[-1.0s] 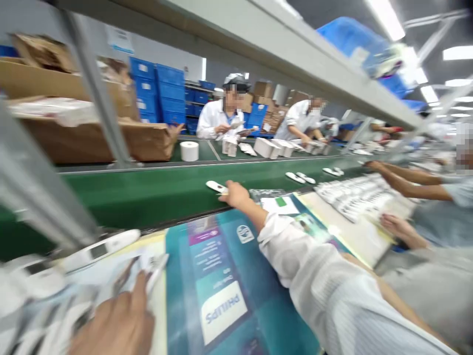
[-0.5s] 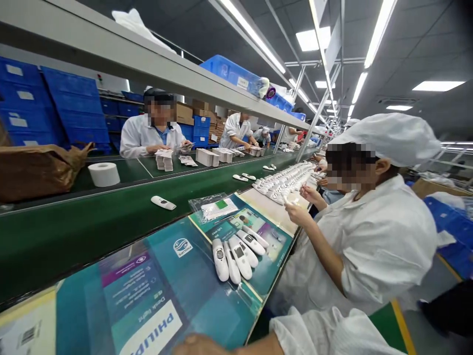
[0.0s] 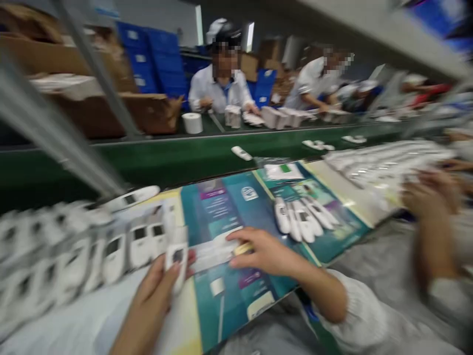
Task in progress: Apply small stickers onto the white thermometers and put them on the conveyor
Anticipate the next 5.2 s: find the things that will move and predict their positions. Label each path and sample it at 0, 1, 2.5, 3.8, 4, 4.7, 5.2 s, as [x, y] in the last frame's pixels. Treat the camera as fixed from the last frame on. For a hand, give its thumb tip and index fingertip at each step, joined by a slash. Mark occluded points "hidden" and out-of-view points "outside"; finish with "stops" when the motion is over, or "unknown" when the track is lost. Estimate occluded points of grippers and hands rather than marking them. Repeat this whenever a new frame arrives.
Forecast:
white thermometer: hidden [144, 260] [116, 331] [199, 160] [213, 159] [207, 182] [207, 182]
white thermometer: [157, 235] [157, 235] [157, 235] hidden hidden [180, 227] [172, 251]
tweezers with tan grip: [242, 248] [215, 253] [208, 271] [214, 166] [226, 160] [213, 250] [215, 245]
right hand: [222, 270]/[219, 245] [205, 257]/[205, 259] [197, 275]/[192, 279] [205, 174]/[211, 170] [215, 159]/[219, 158] [211, 251]/[208, 256] [211, 249]/[205, 248]

